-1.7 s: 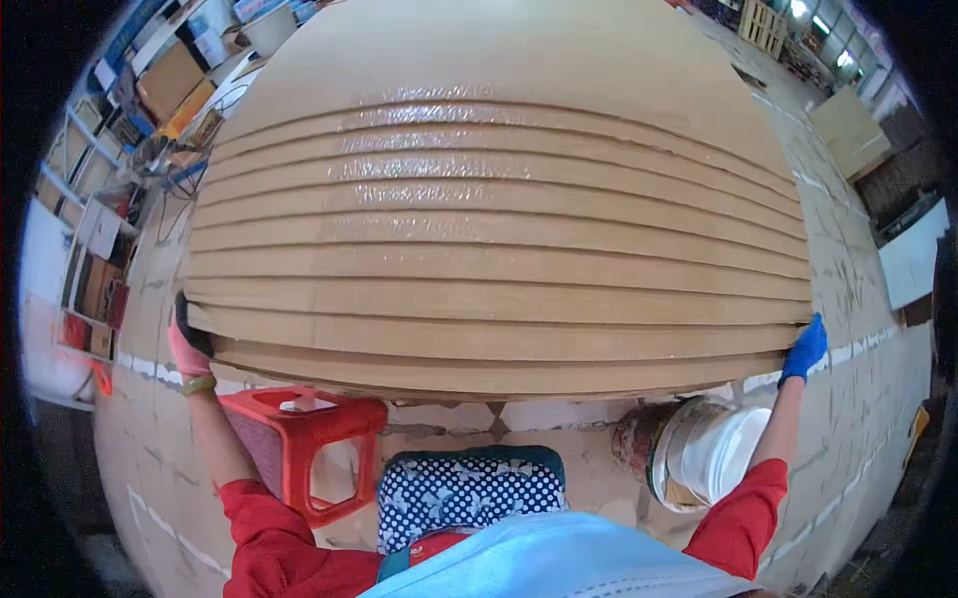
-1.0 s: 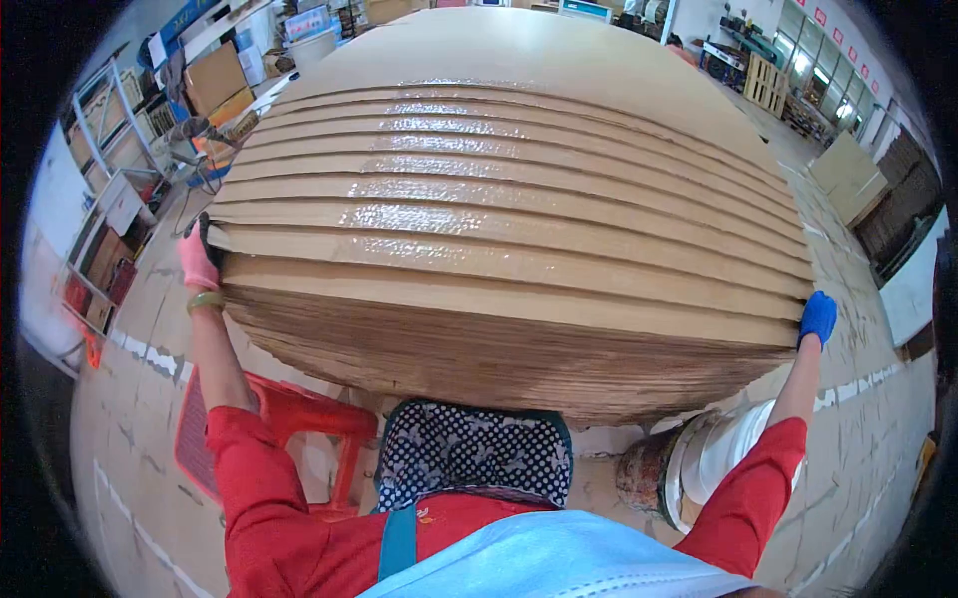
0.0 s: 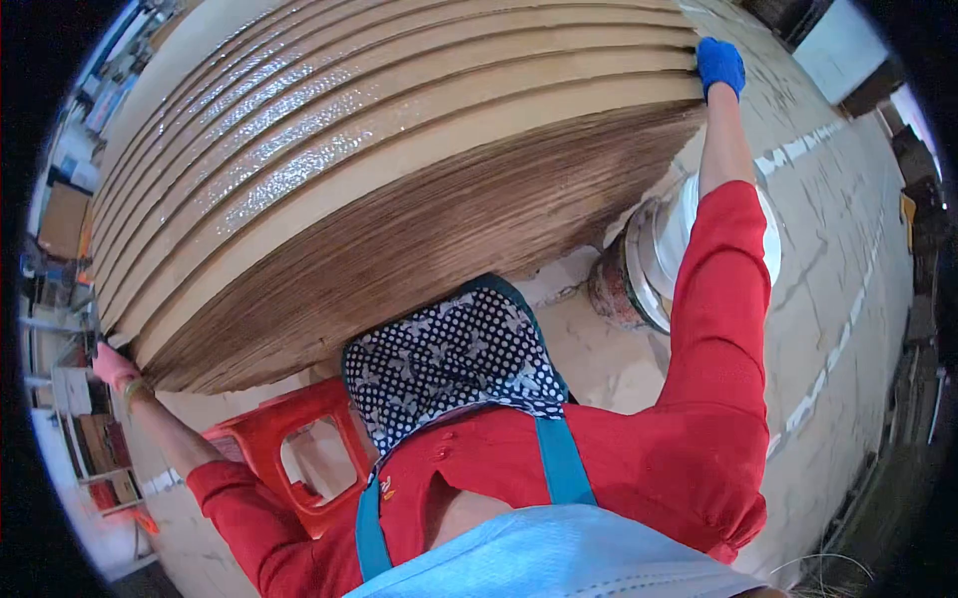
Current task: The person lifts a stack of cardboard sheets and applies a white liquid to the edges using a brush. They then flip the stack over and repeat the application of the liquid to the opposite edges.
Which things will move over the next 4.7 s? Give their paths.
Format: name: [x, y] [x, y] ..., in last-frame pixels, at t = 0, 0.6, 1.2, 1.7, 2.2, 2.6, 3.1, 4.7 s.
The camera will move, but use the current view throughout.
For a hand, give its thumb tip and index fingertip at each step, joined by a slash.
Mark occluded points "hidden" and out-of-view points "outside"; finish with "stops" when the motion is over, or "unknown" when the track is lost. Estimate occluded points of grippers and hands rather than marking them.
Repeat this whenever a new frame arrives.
fanned stack of cardboard sheets: [337, 63] [349, 56] [243, 138] [187, 108] [327, 83] [334, 78] [333, 80] [392, 32]
left hand: [99, 336]/[101, 334] [99, 350]/[106, 349] [97, 357]/[93, 358] [87, 351]/[74, 348] [114, 346]/[107, 341] [113, 341]/[110, 339] [113, 340]/[113, 346] [99, 295]/[91, 297]
right hand: [710, 43]/[712, 53] [738, 56]/[734, 62] [722, 63]/[745, 78] [743, 46]/[729, 39] [699, 33]/[704, 49] [702, 36]/[707, 52] [702, 39]/[709, 50] [777, 73]/[764, 61]

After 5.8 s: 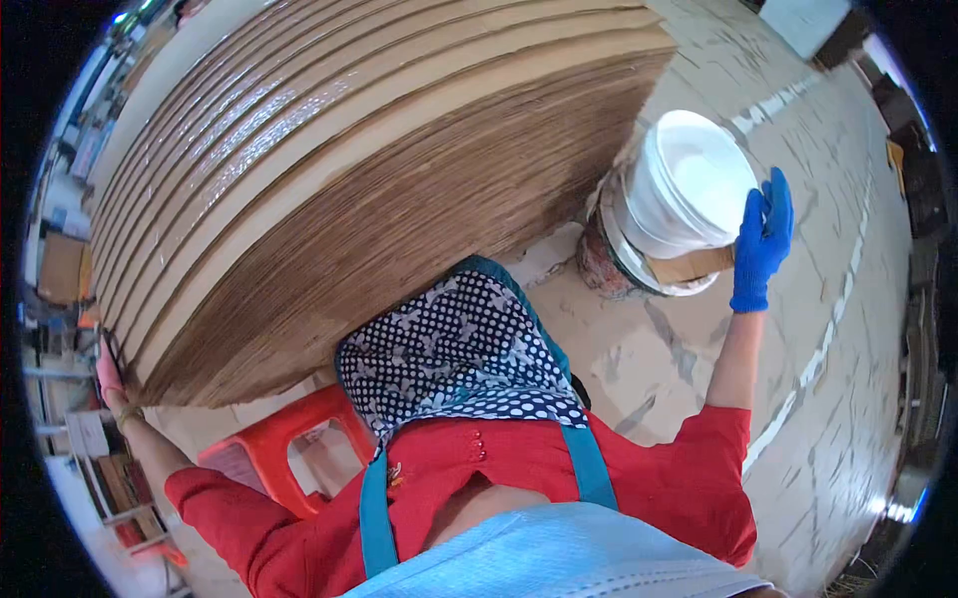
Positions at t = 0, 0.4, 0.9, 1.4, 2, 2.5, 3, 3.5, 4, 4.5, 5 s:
fanned stack of cardboard sheets: [299, 72] [318, 64] [268, 73] [184, 92] [278, 70] [249, 108] [261, 93] [248, 117] [213, 112] [215, 96] [284, 40]
left hand: [111, 353]/[116, 355] [113, 375]/[124, 387] [118, 376]/[101, 372] [84, 383]/[76, 376] [115, 348]/[118, 341] [130, 351]/[114, 348] [88, 374]/[91, 380] [103, 338]/[106, 346] [99, 338]/[106, 348] [105, 344]/[111, 350] [112, 367]/[120, 370]
right hand: [754, 194]/[776, 173] [671, 31]/[679, 27] [654, 19]/[659, 47] [659, 6]/[644, 15] [602, 5]/[606, 7] [590, 14]/[610, 19] outside/[659, 0] outside/[637, 8] outside/[632, 2] outside/[633, 2] outside/[621, 0]

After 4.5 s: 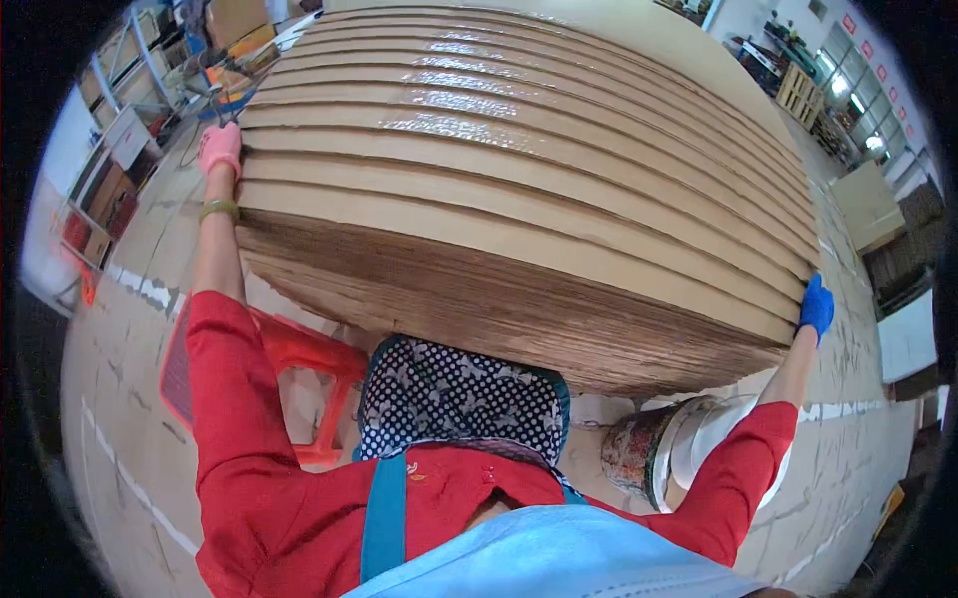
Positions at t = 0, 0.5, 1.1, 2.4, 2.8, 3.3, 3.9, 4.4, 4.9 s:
fanned stack of cardboard sheets: [546, 82] [617, 107] [644, 128] [586, 131] [577, 132] [567, 100] [564, 101] [565, 101] [640, 125]
left hand: [228, 121]/[226, 130] [212, 142]/[213, 151] [211, 170]/[202, 148] [235, 157]/[231, 147] [197, 155]/[185, 144] [247, 118]/[230, 135] [247, 119]/[231, 137] [250, 119]/[236, 139] [251, 120]/[245, 130]
right hand: [812, 272]/[814, 289] [817, 273]/[811, 287] [843, 291]/[851, 297] [768, 304]/[779, 287] [792, 321]/[780, 325] [817, 262]/[816, 277] [813, 269]/[810, 284] [817, 272]/[813, 285] [763, 310]/[785, 303]

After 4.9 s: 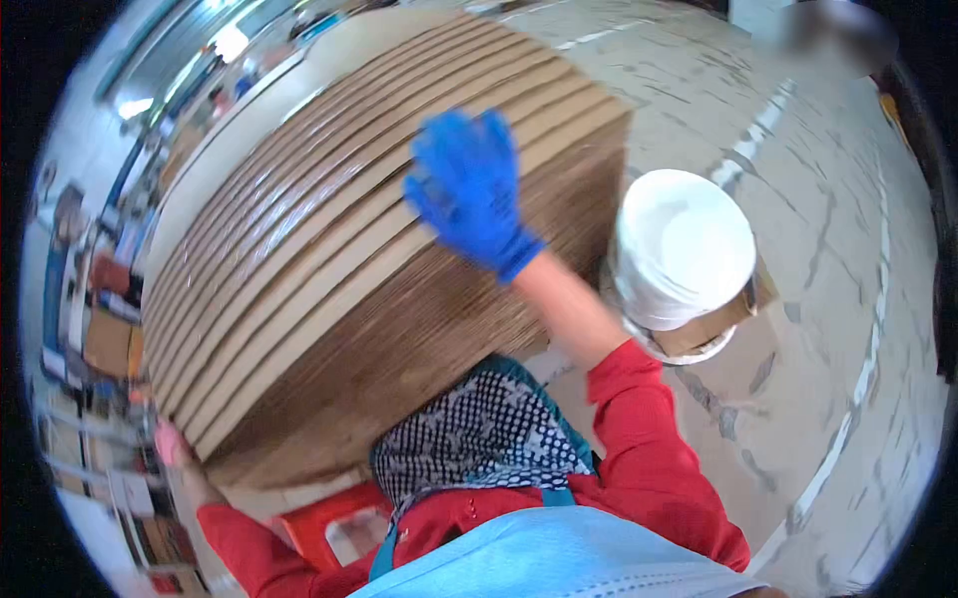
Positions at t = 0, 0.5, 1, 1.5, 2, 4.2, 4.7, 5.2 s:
fanned stack of cardboard sheets: [337, 149] [376, 134] [247, 223] [220, 266] [311, 178] stops
wide wooden-handled brush: [750, 292] [750, 292] [750, 292] [750, 292] [750, 292] hidden [703, 223] [707, 232]
left hand: [158, 413]/[163, 420] [163, 428]/[171, 434] [156, 416]/[159, 424] [175, 424]/[163, 417] [158, 413]/[149, 413] unknown
right hand: [423, 177]/[429, 146] [475, 195]/[480, 166] [463, 191]/[456, 170] [463, 188]/[455, 169] [598, 383]/[599, 368] unknown

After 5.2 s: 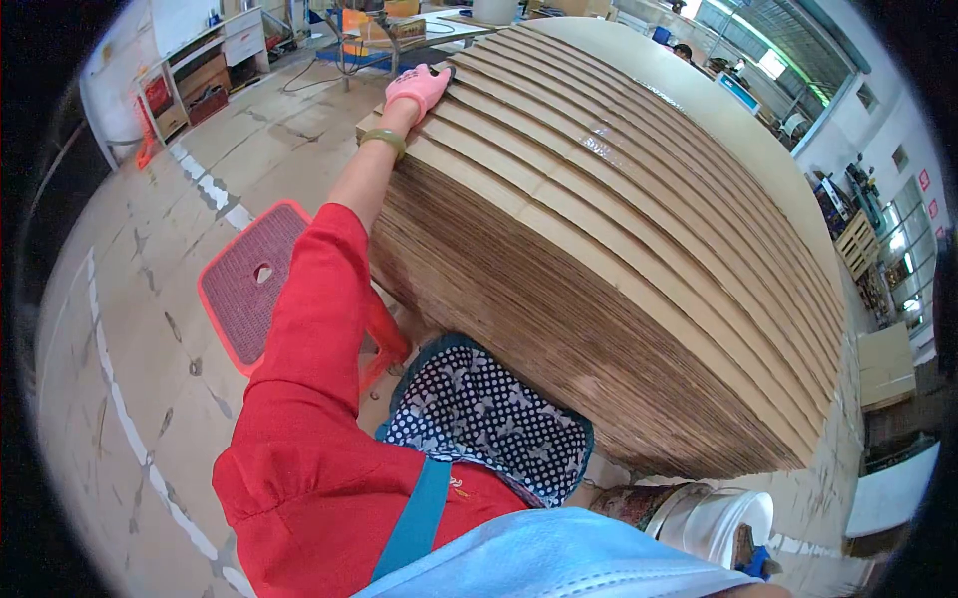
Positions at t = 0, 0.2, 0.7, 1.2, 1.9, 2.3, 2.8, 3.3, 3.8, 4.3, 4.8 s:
wide wooden-handled brush: [751, 553] [750, 554] [747, 552] [753, 543] [751, 538] [754, 551] [774, 564] [769, 550] [777, 552] [808, 385] [706, 273]
left hand: [449, 70]/[421, 70] [448, 69]/[420, 69] [445, 70]/[419, 70] [442, 67]/[440, 63] [436, 60]/[422, 51] [435, 61]/[415, 58] [437, 62]/[419, 59] [441, 63]/[419, 63] [443, 61]/[422, 54] stops
right hand: [758, 552]/[756, 553] [755, 548]/[753, 552] [753, 539]/[749, 545] [764, 538]/[759, 542] [759, 531]/[751, 537] [770, 548]/[761, 548] [775, 577]/[776, 569] [749, 554]/[759, 542] [765, 556]/[778, 542] [800, 379]/[815, 367] [742, 243]/[729, 246]

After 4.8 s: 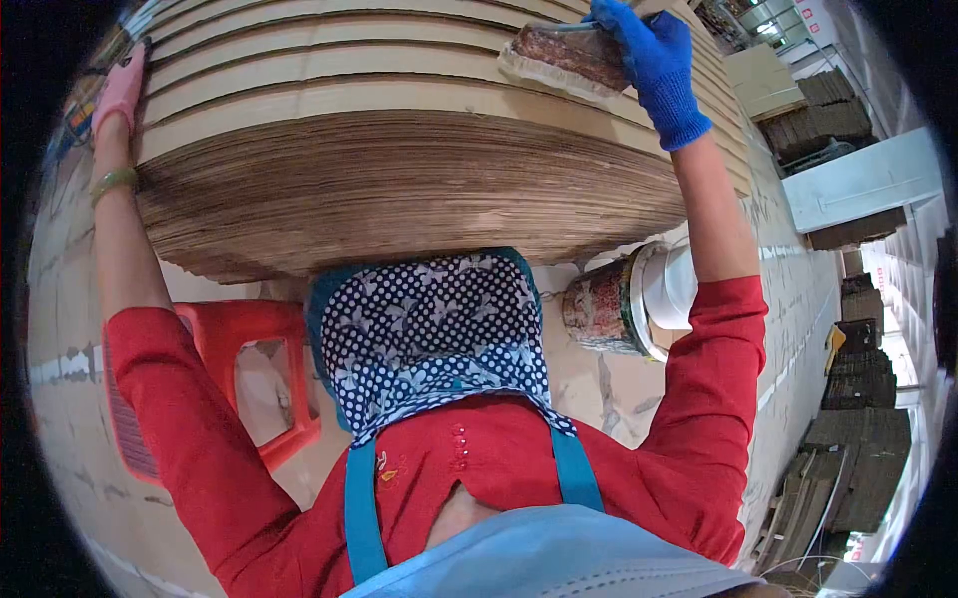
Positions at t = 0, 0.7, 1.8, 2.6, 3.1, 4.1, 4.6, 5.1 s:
wide wooden-handled brush: [587, 52] outside outside outside [344, 83] [574, 44] [625, 68] [674, 93]
right hand: [626, 5]/[603, 13] outside outside outside [290, 53]/[307, 44] [549, 6]/[549, 14] [612, 27]/[611, 37] [677, 58]/[668, 64]

